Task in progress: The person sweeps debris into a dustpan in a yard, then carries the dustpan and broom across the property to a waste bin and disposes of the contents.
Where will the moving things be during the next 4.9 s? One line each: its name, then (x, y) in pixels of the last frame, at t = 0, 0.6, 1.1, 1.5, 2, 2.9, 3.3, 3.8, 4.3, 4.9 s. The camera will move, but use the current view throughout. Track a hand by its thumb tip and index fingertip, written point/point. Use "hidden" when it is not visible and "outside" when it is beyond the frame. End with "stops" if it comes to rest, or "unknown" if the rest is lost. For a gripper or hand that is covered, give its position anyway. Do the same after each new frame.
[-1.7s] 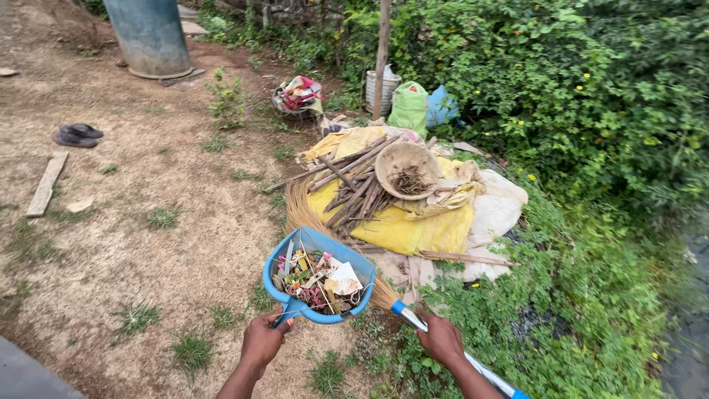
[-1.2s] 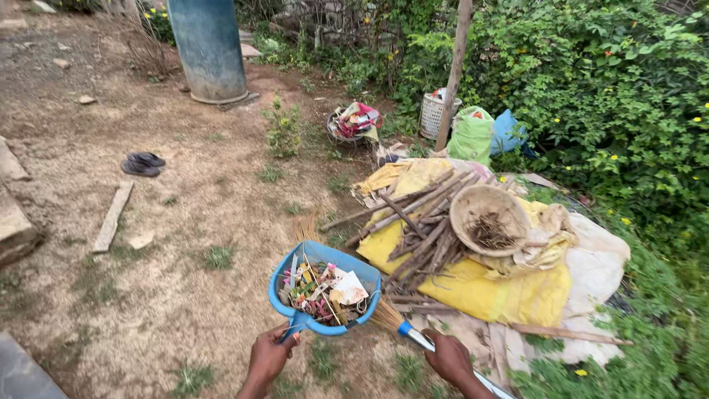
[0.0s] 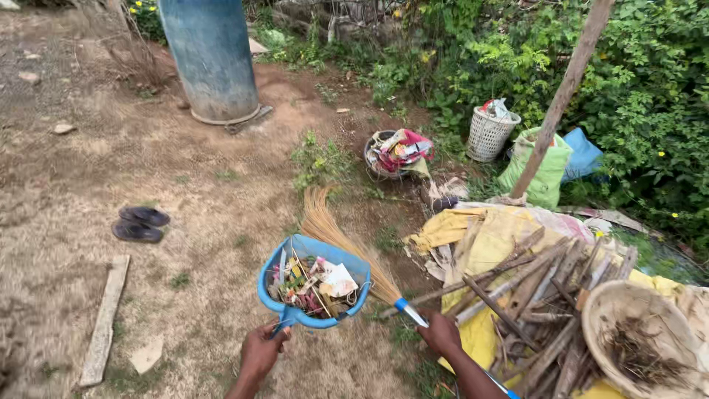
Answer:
blue plastic dustpan: (314, 283) (299, 199) (321, 146) (316, 108) (322, 95) (359, 110) (368, 109) (372, 107) (378, 102) (374, 86)
grass broom with blue and silver handle: (401, 304) (395, 246) (398, 189) (384, 115) (385, 118) (418, 118) (423, 131) (423, 133) (408, 123) (403, 123)
pile of swept paper scraps and twigs: (314, 286) (302, 204) (323, 153) (319, 115) (323, 101) (357, 117) (367, 114) (382, 120) stops
left hand: (292, 339)/(288, 330) (276, 228)/(276, 231) (300, 164)/(300, 166) (297, 126)/(297, 130) (305, 107)/(304, 107) (341, 114)/(341, 115) (356, 109)/(354, 111) (367, 104)/(365, 107) (370, 98)/(366, 103) (374, 90)/(372, 96)
right hand: (421, 336)/(423, 317) (400, 268)/(411, 257) (402, 202)/(410, 196) (390, 128)/(398, 122) (388, 135)/(400, 138) (416, 130)/(423, 135) (420, 141)/(428, 146) (417, 142)/(425, 150) (410, 131)/(416, 139) (408, 130)/(418, 131)

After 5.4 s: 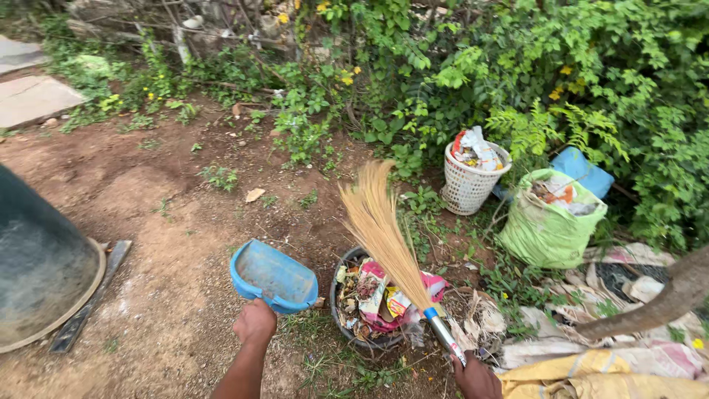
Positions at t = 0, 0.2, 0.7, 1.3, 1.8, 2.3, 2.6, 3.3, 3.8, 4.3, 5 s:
blue plastic dustpan: (274, 277) (252, 293) outside outside outside outside outside hidden hidden hidden hidden
grass broom with blue and silver handle: (430, 314) (397, 303) (296, 336) outside outside outside outside outside outside outside hidden
left hand: (262, 305)/(256, 308) (240, 328)/(233, 327) outside outside outside outside outside unknown
right hand: (452, 353)/(466, 349) (425, 340)/(438, 340) (384, 355)/(386, 338) outside outside outside outside outside outside outside outside

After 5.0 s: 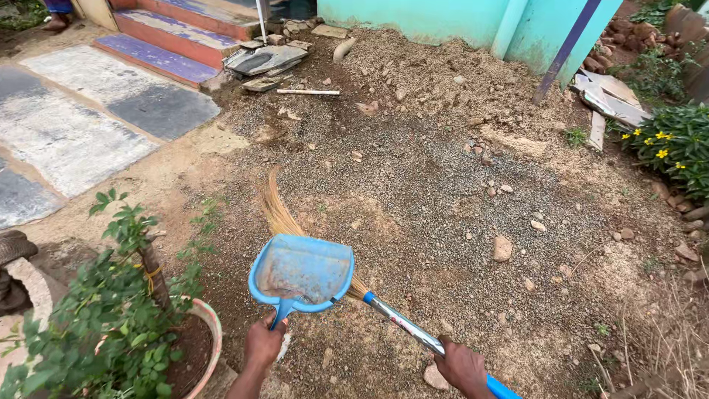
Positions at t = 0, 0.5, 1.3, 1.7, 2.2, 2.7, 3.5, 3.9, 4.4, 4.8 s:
blue plastic dustpan: (301, 274) (332, 229) (330, 213) (320, 218) (328, 214) (337, 213) (351, 216) (355, 219) (343, 207) (305, 170)
grass broom with blue and silver handle: (369, 297) (390, 253) (384, 241) (381, 241) (386, 236) (397, 236) (411, 237) (414, 238) (394, 223) (370, 157)
left hand: (286, 323)/(278, 312) (323, 268)/(313, 262) (321, 252)/(310, 247) (311, 255)/(302, 251) (319, 250)/(309, 244) (327, 251)/(318, 247) (344, 253)/(335, 249) (349, 256)/(338, 253) (337, 238)/(326, 236) (300, 198)/(289, 198)
right hand: (436, 358)/(442, 346) (453, 295)/(453, 282) (447, 273)/(450, 264) (443, 272)/(449, 264) (448, 270)/(452, 261) (459, 270)/(460, 260) (472, 272)/(478, 265) (474, 275)/(477, 269) (448, 259)/(453, 254) (397, 204)/(405, 207)

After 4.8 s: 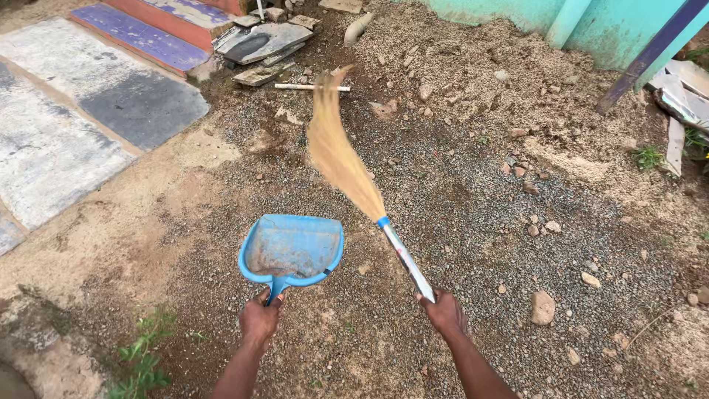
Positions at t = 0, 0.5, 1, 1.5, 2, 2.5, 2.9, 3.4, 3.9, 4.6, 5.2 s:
blue plastic dustpan: (291, 250) (299, 184) (328, 130) (231, 95) (190, 43) (226, 8) (248, 2) (250, 2) (209, 9) outside outside
grass broom with blue and silver handle: (383, 223) (444, 172) (432, 160) (350, 92) (327, 69) (332, 52) (319, 33) (287, 52) (226, 42) (159, 30) outside
left hand: (282, 299)/(269, 292) (289, 231)/(281, 225) (317, 164)/(310, 162) (225, 128)/(221, 128) (177, 72)/(172, 71) (209, 29)/(211, 29) (226, 20)/(228, 21) (224, 15)/(231, 17) (181, 22)/(190, 26) outside outside
right hand: (418, 301)/(428, 300) (400, 219)/(403, 226) (396, 186)/(394, 189) (327, 127)/(322, 137) (290, 96)/(295, 101) (299, 70)/(302, 78) (289, 52)/(291, 57) (265, 61)/(263, 67) (198, 59)/(200, 66) (146, 40)/(145, 48) (127, 8)/(131, 15)

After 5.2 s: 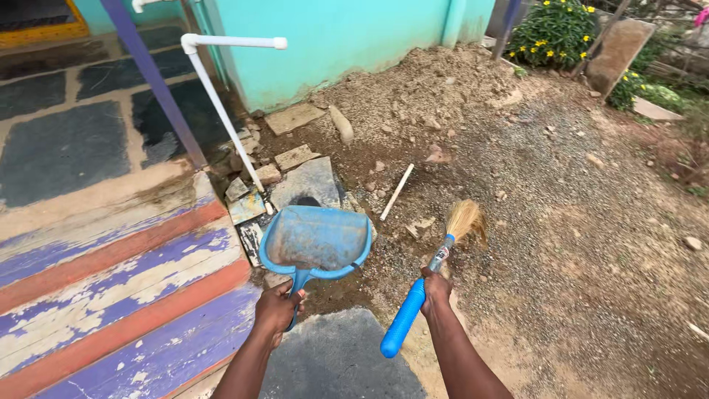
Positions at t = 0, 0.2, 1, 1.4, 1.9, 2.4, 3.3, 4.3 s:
blue plastic dustpan: (316, 242) (301, 229) (223, 175) (166, 154) (135, 132) (115, 91) (1, 49) outside
grass broom with blue and silver handle: (450, 238) (436, 225) (335, 187) (282, 183) (240, 172) (214, 142) (114, 115) (52, 40)
left hand: (305, 292)/(300, 281) (289, 278)/(286, 267) (204, 207)/(207, 202) (138, 185)/(148, 181) (103, 161)/(115, 160) (84, 114)/(96, 112) outside outside
right hand: (423, 268)/(423, 272) (402, 255)/(406, 259) (302, 216)/(309, 216) (241, 205)/(247, 209) (207, 185)/(216, 190) (184, 149)/(200, 154) (111, 93)/(117, 95) (53, 14)/(52, 20)

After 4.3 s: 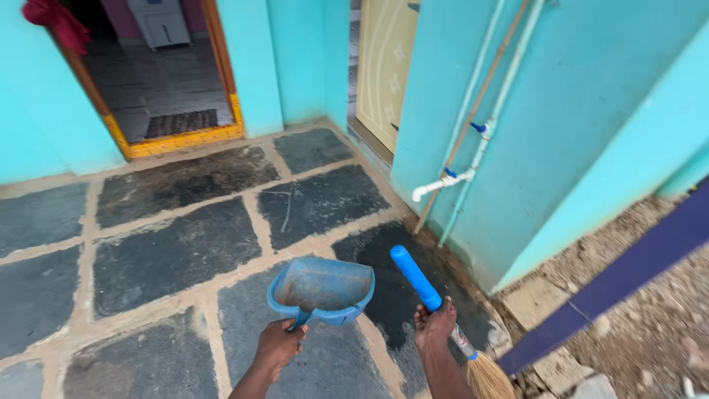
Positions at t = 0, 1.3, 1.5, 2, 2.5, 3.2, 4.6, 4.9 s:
blue plastic dustpan: (321, 289) (75, 218) (72, 202) outside outside outside outside outside
grass broom with blue and silver handle: (471, 355) (258, 246) (232, 222) (130, 181) outside outside outside outside
left hand: (307, 327)/(307, 333) (60, 244)/(64, 242) (54, 219)/(56, 223) outside outside outside outside outside
right hand: (449, 299)/(442, 303) (224, 231)/(223, 237) (207, 213)/(207, 217) (116, 178)/(120, 182) outside outside outside outside

